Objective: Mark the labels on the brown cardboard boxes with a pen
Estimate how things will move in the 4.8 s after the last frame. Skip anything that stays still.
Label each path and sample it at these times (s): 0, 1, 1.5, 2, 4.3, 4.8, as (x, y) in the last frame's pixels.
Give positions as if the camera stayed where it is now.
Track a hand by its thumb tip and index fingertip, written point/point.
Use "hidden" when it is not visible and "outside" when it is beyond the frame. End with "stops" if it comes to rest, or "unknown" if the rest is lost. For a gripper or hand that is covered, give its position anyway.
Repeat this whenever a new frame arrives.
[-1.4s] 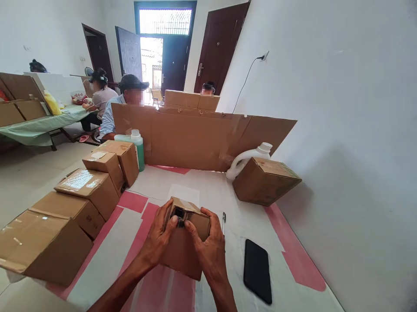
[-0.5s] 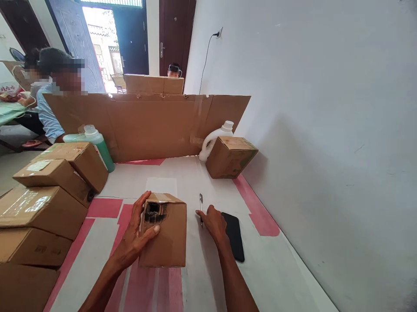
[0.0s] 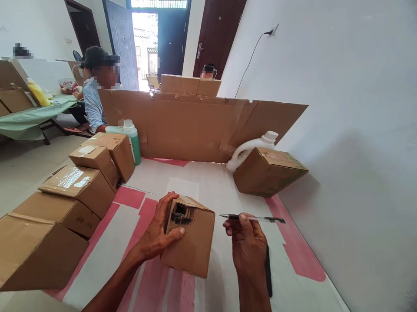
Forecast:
small cardboard box with a torn, black-marked corner: (189, 236) (188, 236) (189, 228) (188, 239) (172, 234) (173, 231)
black and clear pen: (253, 218) (290, 218) hidden hidden hidden hidden
black smartphone: (268, 270) (268, 270) (261, 264) (257, 260) (202, 255) (191, 258)
left hand: (183, 229)/(177, 196) (182, 232)/(177, 198) (185, 239)/(177, 198) (182, 232)/(176, 198) (182, 232)/(177, 198) unknown
right hand: (238, 214)/(237, 218) (238, 204)/(241, 209) unknown

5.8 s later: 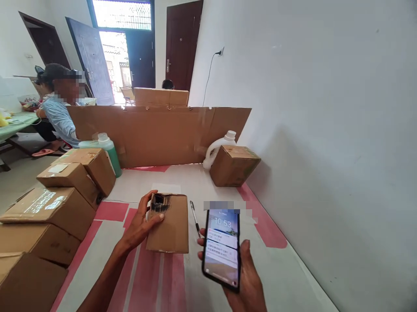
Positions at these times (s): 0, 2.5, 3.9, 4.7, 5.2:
small cardboard box with a torn, black-marked corner: (168, 224) (167, 240) hidden hidden (245, 184)
long taped cardboard box with a scribbled corner: (29, 286) (29, 286) (29, 286) outside (150, 235)
black smartphone: (222, 246) (211, 274) stops
left hand: (161, 214)/(156, 193) (143, 261)/(138, 232) unknown
right hand: (238, 237)/(209, 229) (206, 242)/(186, 231) unknown

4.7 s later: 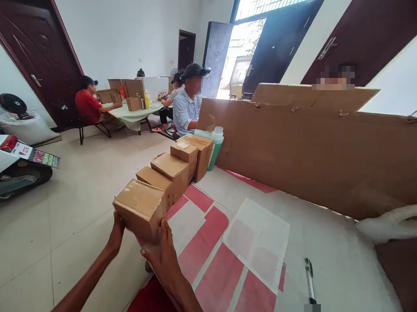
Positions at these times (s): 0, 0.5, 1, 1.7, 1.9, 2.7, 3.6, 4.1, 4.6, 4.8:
long taped cardboard box with a scribbled corner: (141, 211) (249, 251) (249, 244) (269, 255) (286, 264) (263, 274) (236, 286) (232, 288) (228, 296) (227, 295)
black and clear pen: (310, 280) (310, 280) (310, 280) (310, 280) (310, 280) (310, 280) (310, 280) (367, 295) (338, 286) (369, 291)
left hand: (116, 211)/(131, 204) (206, 248)/(207, 233) (234, 253)/(230, 228) (260, 207)/(261, 204) (264, 213)/(265, 214) (231, 252)/(214, 254) (264, 250)/(247, 238) (247, 262)/(243, 242) (249, 268)/(244, 246) (247, 266)/(242, 245)
right hand: (145, 252)/(161, 219) (265, 282)/(262, 261) (281, 279)/(270, 263) (281, 311)/(269, 293) unknown

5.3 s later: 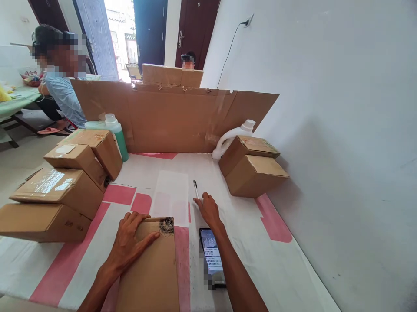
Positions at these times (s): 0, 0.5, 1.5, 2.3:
black smartphone: (212, 256) (210, 254) (179, 254) (192, 259)
left hand: (157, 231)/(152, 221) (166, 230)/(160, 217) (158, 228)/(156, 216) (160, 230)/(155, 217)
right hand: (198, 199)/(201, 201) (202, 255)/(212, 254) (194, 246)/(164, 258) (210, 252)/(172, 254)

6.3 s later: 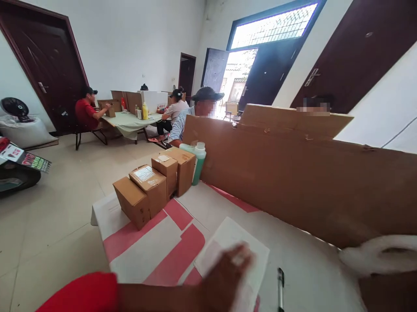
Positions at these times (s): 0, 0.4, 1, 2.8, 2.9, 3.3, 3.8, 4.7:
flat cardboard box with a black ring mark: (132, 202) (132, 202) (199, 246) (212, 231) (207, 224) (200, 266) (205, 289) (211, 297)
black and clear pen: (281, 289) (281, 289) (281, 289) (281, 289) (281, 289) (281, 289) (281, 289) outside
left hand: outside/(253, 259) (106, 188)/(115, 183) (174, 274)/(171, 242) unknown

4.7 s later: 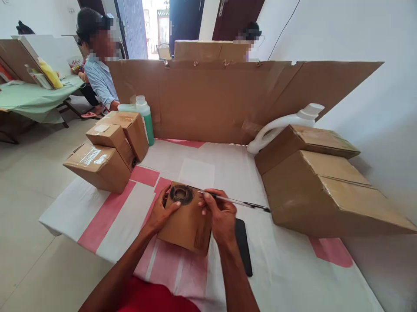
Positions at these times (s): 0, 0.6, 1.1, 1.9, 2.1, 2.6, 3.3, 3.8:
flat cardboard box with a black ring mark: (186, 218) (186, 219) (184, 213) (184, 214) (187, 214) (195, 211) (206, 207) (191, 212)
black and clear pen: (233, 200) (222, 183) (223, 186) (213, 180) stops
black smartphone: (243, 247) (243, 247) (243, 247) (235, 249) (249, 247) (172, 218) (177, 214) (185, 204)
right hand: (207, 194)/(207, 192) (204, 184)/(202, 193) (214, 190)/(218, 189) (231, 236)/(230, 234) (245, 236)/(229, 232) (191, 206)/(184, 197) (195, 206)/(178, 204) (205, 199)/(186, 197)

